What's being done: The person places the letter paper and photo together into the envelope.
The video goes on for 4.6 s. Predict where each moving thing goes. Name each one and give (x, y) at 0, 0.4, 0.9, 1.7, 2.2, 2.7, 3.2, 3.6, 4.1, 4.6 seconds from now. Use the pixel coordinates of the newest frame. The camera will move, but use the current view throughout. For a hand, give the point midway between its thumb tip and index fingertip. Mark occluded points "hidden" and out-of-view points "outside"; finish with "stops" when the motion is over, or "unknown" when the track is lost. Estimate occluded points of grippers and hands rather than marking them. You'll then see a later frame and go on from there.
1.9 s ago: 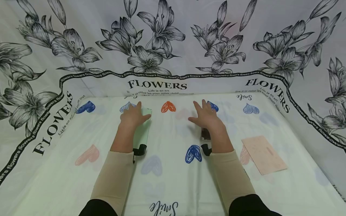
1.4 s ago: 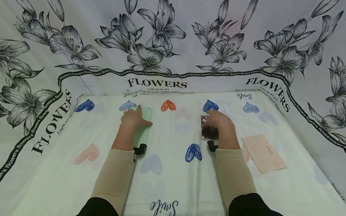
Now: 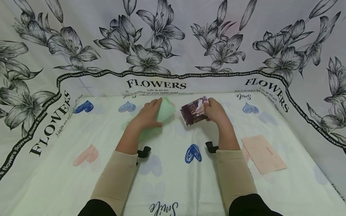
glossy photo: (195, 111) (197, 106) (196, 105) (195, 103) (194, 104) (191, 105) (189, 105) (188, 106) (185, 107) (182, 108)
left hand: (157, 111) (162, 111) (163, 112) (165, 113) stops
right hand: (202, 103) (203, 98) (203, 97) (202, 96) (201, 96) (201, 96) (201, 95) (200, 95) (197, 96) (191, 97)

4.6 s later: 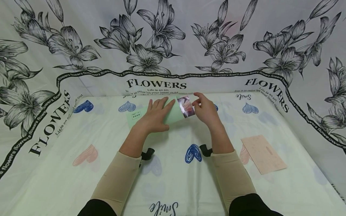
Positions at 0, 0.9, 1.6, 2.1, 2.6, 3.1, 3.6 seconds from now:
light green envelope: (155, 116) (156, 116) (157, 116) (159, 116) stops
left hand: (167, 113) (167, 113) (169, 114) (171, 115) stops
right hand: (191, 97) (181, 100) (177, 98) (179, 96) (180, 96) (179, 98) (185, 101)

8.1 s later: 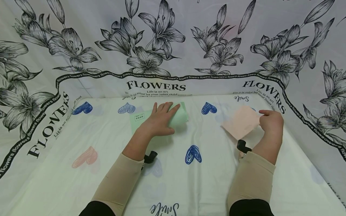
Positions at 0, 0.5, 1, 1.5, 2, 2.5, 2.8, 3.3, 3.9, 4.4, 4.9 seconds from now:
folded pink letter paper: hidden hidden hidden (229, 106) (219, 102) (210, 103) (206, 104) (202, 105) stops

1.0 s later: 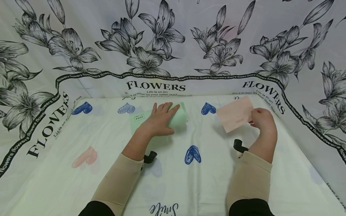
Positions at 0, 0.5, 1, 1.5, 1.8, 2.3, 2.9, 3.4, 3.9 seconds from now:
folded pink letter paper: hidden (229, 106) (219, 102) (209, 103) (205, 104) (202, 106) stops

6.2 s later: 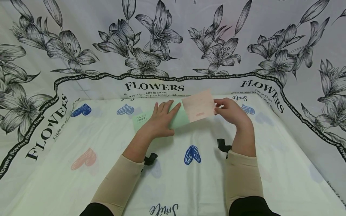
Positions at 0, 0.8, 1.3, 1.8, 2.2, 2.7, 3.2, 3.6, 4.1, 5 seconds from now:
folded pink letter paper: (197, 107) (193, 107) (191, 109) (188, 109) (188, 109) (188, 109) (188, 109) (189, 108) stops
right hand: (211, 105) (205, 106) (201, 107) (197, 108) stops

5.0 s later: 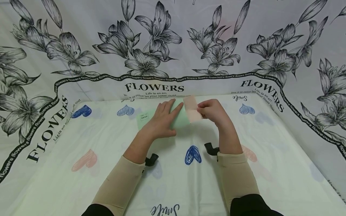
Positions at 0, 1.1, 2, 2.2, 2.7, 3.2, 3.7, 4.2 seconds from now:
right hand: (194, 108) (196, 106) (192, 106) (193, 105) (187, 107) (182, 110) (182, 109) (184, 113)

